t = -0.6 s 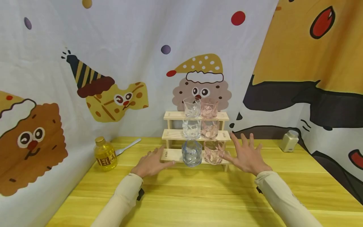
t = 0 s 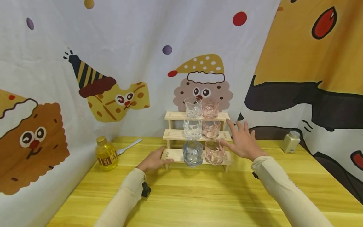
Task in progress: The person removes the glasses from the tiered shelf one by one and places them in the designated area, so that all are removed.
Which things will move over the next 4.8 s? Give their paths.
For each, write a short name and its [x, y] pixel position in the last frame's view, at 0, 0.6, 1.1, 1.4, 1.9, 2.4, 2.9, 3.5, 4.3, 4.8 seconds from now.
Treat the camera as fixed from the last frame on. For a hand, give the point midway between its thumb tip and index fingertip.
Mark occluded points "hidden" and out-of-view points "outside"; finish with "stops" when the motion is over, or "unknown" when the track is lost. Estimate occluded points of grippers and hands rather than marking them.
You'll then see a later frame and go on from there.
pink glass tumbler: [210, 109] [210, 109] [210, 109] [210, 109] [211, 108] [218, 108] [231, 109] [246, 114] [243, 138] [240, 143]
right hand: [224, 129] [219, 105] [214, 102] [211, 103] [214, 103] [221, 102] [236, 101] [251, 108] [248, 133] [244, 139]

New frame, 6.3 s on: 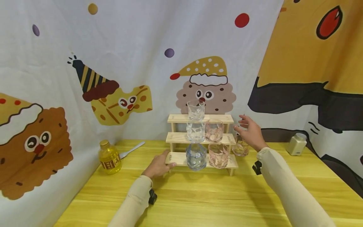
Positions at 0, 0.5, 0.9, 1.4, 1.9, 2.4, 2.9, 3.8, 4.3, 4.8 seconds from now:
clear glass tumbler: [196, 111] [196, 111] [196, 111] [196, 111] [196, 110] [205, 105] [220, 107] [248, 119] [260, 128] [267, 138]
right hand: [238, 121] [215, 106] [203, 104] [198, 104] [199, 102] [208, 99] [223, 100] [254, 112] [266, 121] [274, 132]

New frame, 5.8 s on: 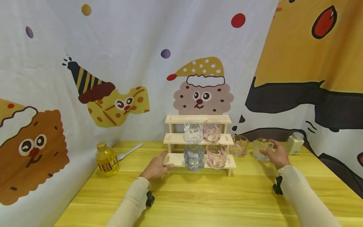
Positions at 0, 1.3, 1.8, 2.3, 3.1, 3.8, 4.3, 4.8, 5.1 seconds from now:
clear glass tumbler: [263, 149] [257, 148] stops
pink glass tumbler: [212, 132] [212, 132] [212, 132] [212, 132] [212, 131] [221, 129] [240, 131] [264, 135] [277, 141]
right hand: [268, 145] [263, 144] [249, 131] [222, 128] [212, 126] [221, 125] [239, 125] [265, 130] [279, 136]

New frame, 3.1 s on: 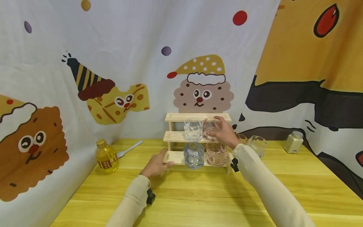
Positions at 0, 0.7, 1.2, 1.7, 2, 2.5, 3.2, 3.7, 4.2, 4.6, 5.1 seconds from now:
pink glass tumbler: [212, 129] [221, 128] [240, 130] [264, 134] [276, 140] [279, 149] [277, 153] [277, 153] [274, 151] [277, 150] [277, 150]
right hand: [212, 124] [221, 123] [239, 124] [265, 129] [279, 135] [282, 144] [281, 149] [279, 147] [279, 141] [246, 131] [213, 124]

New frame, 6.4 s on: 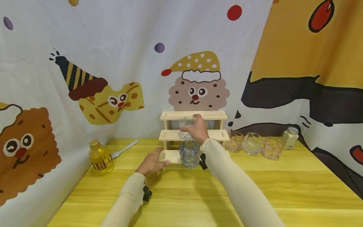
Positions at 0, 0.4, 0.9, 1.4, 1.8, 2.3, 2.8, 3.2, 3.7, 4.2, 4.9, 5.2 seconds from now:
clear glass tumbler: [188, 128] [189, 124] [198, 125] [215, 134] [233, 138] [242, 146] [243, 153] [240, 155] stops
right hand: [188, 121] [187, 117] [194, 118] [213, 127] [230, 132] [240, 141] [241, 149] [238, 151] [237, 151] [241, 148] [215, 146] [211, 146]

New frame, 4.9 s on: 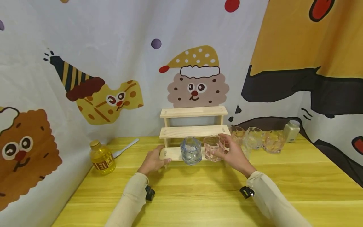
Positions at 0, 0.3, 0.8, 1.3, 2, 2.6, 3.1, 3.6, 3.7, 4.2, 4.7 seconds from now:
pink glass tumbler: [214, 148] [214, 148] [214, 150] [218, 157] [255, 171] [266, 157] [262, 154] [261, 153] [261, 153] [263, 150] [263, 150]
right hand: [216, 142] [212, 142] [210, 145] [213, 152] [247, 165] [262, 152] [259, 149] [259, 148] [259, 148] [260, 145] [234, 141]

